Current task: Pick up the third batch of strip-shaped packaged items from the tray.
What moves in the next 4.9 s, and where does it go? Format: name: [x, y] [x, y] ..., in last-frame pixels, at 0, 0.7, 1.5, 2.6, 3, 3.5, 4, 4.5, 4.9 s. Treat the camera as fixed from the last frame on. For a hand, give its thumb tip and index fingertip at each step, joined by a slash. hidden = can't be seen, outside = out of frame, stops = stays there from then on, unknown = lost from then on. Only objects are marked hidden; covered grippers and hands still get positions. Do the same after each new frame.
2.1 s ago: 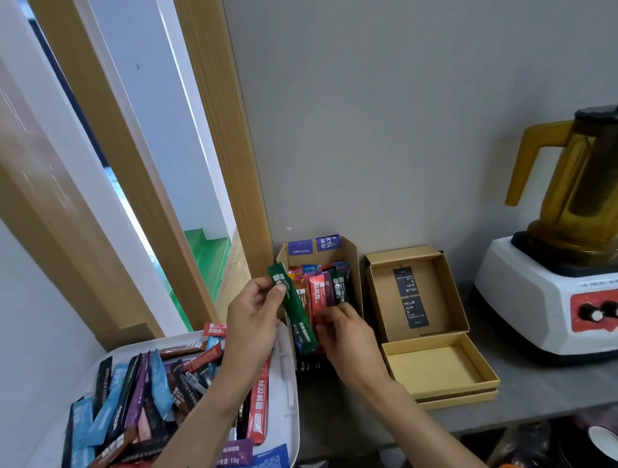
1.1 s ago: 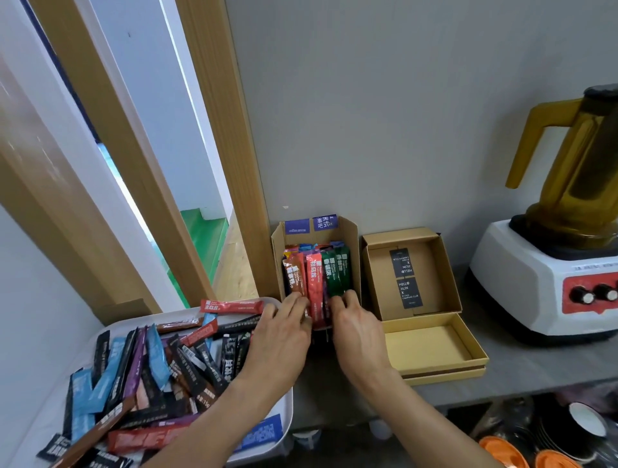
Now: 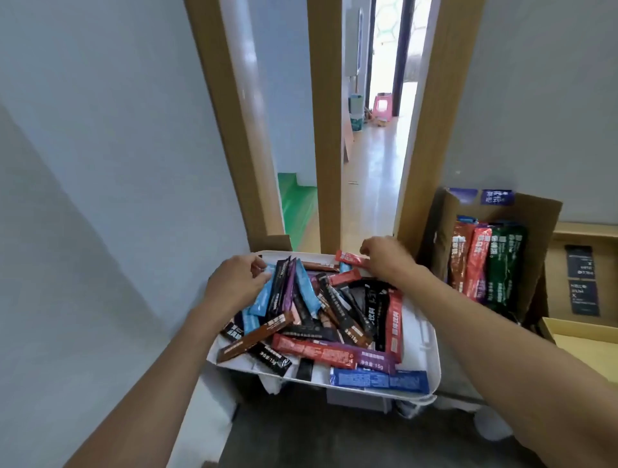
bunch of red, blue and brown stick packets: [353, 260] [350, 241] [350, 253] [321, 255] [319, 250] [309, 252] [352, 244] [350, 254] [369, 211]
bunch of blue, black and purple stick packets: [270, 290] [272, 286] [268, 282] [265, 287] [255, 283] [263, 283] [272, 282] [269, 269] [270, 241]
pale pink stick packet: hidden hidden hidden hidden [290, 301] [290, 301] [290, 301] [287, 286] [287, 235]
purple stick packet: [289, 287] [289, 287] hidden hidden [272, 286] [271, 287] [285, 297] [283, 270] [281, 238]
left hand: [271, 274]/[266, 271] [295, 286]/[263, 272] [286, 283]/[272, 258] [292, 281]/[268, 280] [266, 268]/[254, 273] [284, 287]/[263, 279] [301, 284]/[280, 281] [290, 262]/[280, 268] [285, 230]/[286, 234]
right hand: [364, 261]/[362, 255] [360, 244]/[360, 253] [344, 273]/[342, 267] [301, 280]/[323, 260] [308, 256]/[319, 251] [316, 262]/[314, 257] [342, 248]/[352, 248] [338, 276]/[356, 264] [346, 215]/[351, 209]

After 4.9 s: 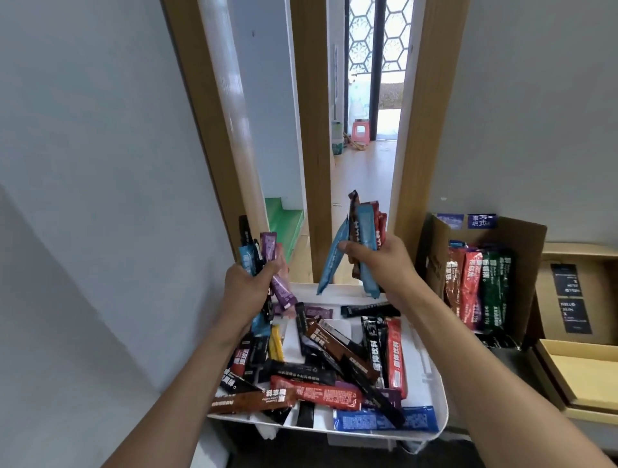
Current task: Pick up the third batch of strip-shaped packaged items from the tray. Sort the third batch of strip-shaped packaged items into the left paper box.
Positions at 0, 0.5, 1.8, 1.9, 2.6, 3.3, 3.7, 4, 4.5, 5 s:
bunch of red, blue and brown stick packets: [363, 241] [404, 256] [490, 286] [488, 283] [543, 297] [545, 305] [562, 310] [538, 310] [590, 311] [539, 264]
bunch of blue, black and purple stick packets: [263, 275] [337, 275] [420, 291] [424, 287] [460, 255] [462, 244] [472, 238] [479, 235] [460, 254] [463, 274]
brown stick packet: [354, 222] [402, 232] hidden hidden [501, 286] [490, 293] [502, 292] [495, 291] [522, 276] [509, 295]
light blue stick packet: [368, 249] [416, 259] [495, 286] [493, 284] [543, 304] [544, 314] [560, 320] [531, 308] [555, 321] [541, 280]
red stick packet: hidden hidden hidden hidden hidden hidden hidden hidden [616, 294] [535, 259]
pale pink stick packet: [282, 270] [360, 267] [466, 279] [472, 276] [516, 242] [524, 239] [534, 234] [541, 235] [515, 256] [512, 272]
purple stick packet: [275, 272] [345, 275] [429, 294] [434, 291] [471, 257] [470, 253] [477, 247] [485, 244] [464, 265] [467, 283]
left hand: [278, 263]/[279, 267] [374, 283]/[358, 269] [459, 292]/[430, 278] [464, 292]/[434, 278] [506, 260]/[475, 242] [505, 259]/[469, 235] [504, 253]/[479, 228] [514, 254]/[480, 226] [494, 277]/[465, 250] [494, 289]/[460, 260]
right hand: [341, 245]/[345, 239] [389, 245]/[380, 244] [481, 299]/[509, 281] [481, 296]/[510, 279] [511, 303]/[516, 284] [508, 325]/[516, 301] [515, 325]/[539, 302] [504, 325]/[515, 307] [571, 271]/[566, 275] [512, 275]/[524, 260]

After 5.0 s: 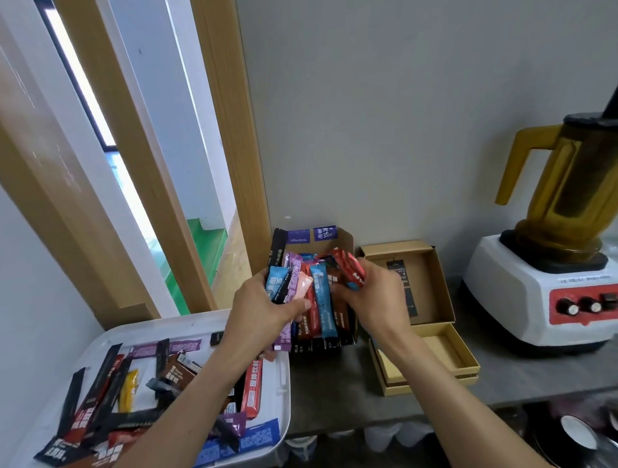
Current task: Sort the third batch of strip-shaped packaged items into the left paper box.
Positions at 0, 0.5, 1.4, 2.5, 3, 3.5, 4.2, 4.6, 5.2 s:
bunch of red, blue and brown stick packets: [351, 270] [361, 279] [365, 271] [320, 297] [323, 294] [335, 300] [313, 303] [323, 298] hidden
bunch of blue, black and purple stick packets: [286, 290] [291, 299] [285, 311] [266, 303] [269, 298] [271, 275] [252, 278] [251, 285] [282, 268]
brown stick packet: [338, 299] [335, 300] [337, 276] stops
light blue stick packet: [352, 284] [362, 327] [326, 285] [322, 281] [322, 281] [322, 281] [322, 281] [322, 281] hidden
red stick packet: [348, 266] [359, 264] [362, 261] [318, 296] [318, 293] [316, 288] [296, 302] [294, 288] [294, 288]
red stick packet: hidden hidden hidden hidden hidden [350, 306] [313, 303] [323, 298] [320, 289]
pale pink stick packet: [303, 287] [309, 291] [303, 302] [282, 293] [286, 289] [289, 263] [269, 263] [269, 271] [301, 255]
purple stick packet: [290, 297] [297, 307] [294, 313] [274, 308] [278, 300] [280, 276] [263, 280] [261, 288] [291, 273]
left hand: [309, 300]/[285, 277] [315, 306]/[300, 287] [314, 312]/[306, 296] [293, 304]/[276, 289] [298, 295]/[281, 281] [295, 269]/[280, 257] [279, 273]/[263, 262] [278, 283]/[263, 269] [309, 267]/[291, 254]
right hand: [330, 283]/[342, 268] [331, 281]/[346, 273] [336, 256]/[341, 263] [308, 313]/[329, 288] [307, 305]/[325, 285] [319, 307]/[335, 301] [292, 312]/[308, 294] [295, 314]/[315, 292] [317, 313]/[316, 282]

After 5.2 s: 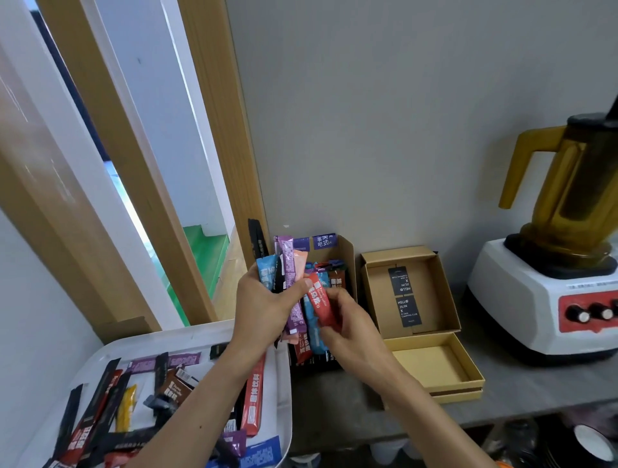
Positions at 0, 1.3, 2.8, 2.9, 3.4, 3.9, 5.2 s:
bunch of blue, black and purple stick packets: [280, 280] [291, 328] [275, 329] [274, 329] [270, 327] [282, 323] [282, 333]
red stick packet: [320, 301] [319, 304] [332, 328] stops
pale pink stick packet: [299, 265] [305, 324] [312, 321] [313, 318] [321, 308] [323, 300] [322, 316]
purple stick packet: [290, 285] [298, 340] [287, 338] [286, 338] [283, 331] [294, 330] [290, 342]
left hand: [308, 278]/[290, 265] [311, 338]/[299, 318] [306, 339]/[299, 322] [305, 336]/[297, 321] [306, 335]/[298, 315] [322, 337]/[304, 314] [305, 345]/[298, 331]
right hand: [318, 325]/[316, 294] [318, 307]/[329, 296] [327, 283]/[322, 285] [331, 278]/[326, 281] [341, 279]/[325, 267] [329, 296]/[334, 276] [312, 305]/[319, 280]

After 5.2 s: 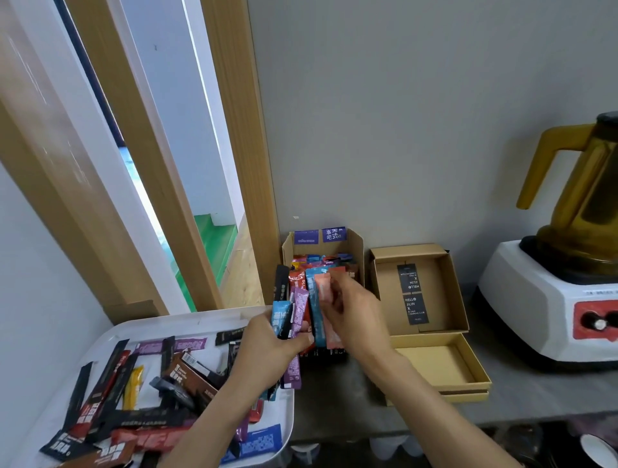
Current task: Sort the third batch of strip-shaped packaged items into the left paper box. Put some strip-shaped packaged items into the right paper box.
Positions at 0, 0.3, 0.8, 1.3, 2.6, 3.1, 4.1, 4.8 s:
bunch of blue, black and purple stick packets: [288, 323] [292, 322] [294, 319] [282, 318] [339, 289] [359, 298] [375, 297] [381, 298]
pale pink stick packet: [328, 309] [321, 294] [333, 294] [328, 303] hidden hidden [489, 282] [489, 282]
purple stick packet: [295, 333] [298, 331] [302, 325] [291, 325] [480, 318] [423, 293] [551, 290] [551, 290]
black stick packet with white lettering: hidden hidden hidden [278, 317] [442, 306] [486, 305] [535, 295] [527, 285]
black stick packet: hidden hidden hidden hidden [326, 240] [334, 245] [369, 241] [380, 251]
left hand: [310, 336]/[304, 322] [313, 338]/[304, 319] [311, 329]/[299, 308] [315, 328]/[304, 312] [372, 283]/[367, 270] [377, 264]/[376, 286] [417, 286]/[393, 286] [418, 307]/[400, 292]
right hand: [319, 297]/[327, 272] [323, 348]/[321, 315] [320, 331]/[329, 279] [324, 315]/[327, 291] [414, 332]/[411, 305] [395, 292]/[396, 279] [432, 299]/[432, 284] [430, 286]/[433, 270]

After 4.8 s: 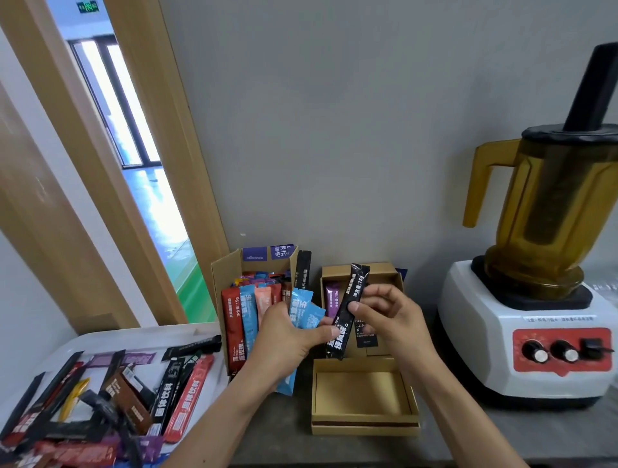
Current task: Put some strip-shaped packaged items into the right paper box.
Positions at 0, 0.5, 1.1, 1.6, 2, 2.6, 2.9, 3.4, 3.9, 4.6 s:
bunch of blue, black and purple stick packets: [300, 318] [286, 324] [305, 314] [297, 305] [296, 299] [303, 322] hidden hidden hidden hidden
black stick packet with white lettering: [347, 311] [354, 294] [353, 324] stops
light blue stick packet: [311, 320] [296, 318] [319, 326] [354, 305] [359, 300] [364, 316] [364, 325] stops
light blue stick packet: [295, 333] [283, 344] [298, 317] [298, 320] [297, 311] [299, 341] [314, 346] [318, 339] [347, 301] [371, 316]
black stick packet: [302, 270] [284, 271] [280, 250] [296, 251] [297, 245] [312, 276] [339, 289] [391, 315] [406, 291] [391, 303]
left hand: [337, 329]/[320, 313] [320, 313]/[308, 315] [313, 270]/[318, 288] [320, 279]/[324, 284] [320, 276]/[323, 279] [337, 308]/[330, 319] [358, 329]/[349, 331] [328, 344]/[342, 302] [337, 326]/[337, 318] [337, 320]/[334, 301]
right hand: [354, 307]/[364, 290] [360, 285]/[369, 268] [327, 349]/[329, 342] [356, 339]/[375, 339] [368, 324]/[382, 310] [367, 300]/[372, 286] [348, 284]/[340, 284] [362, 285]/[360, 297] [374, 275]/[377, 279] [368, 308]/[378, 297]

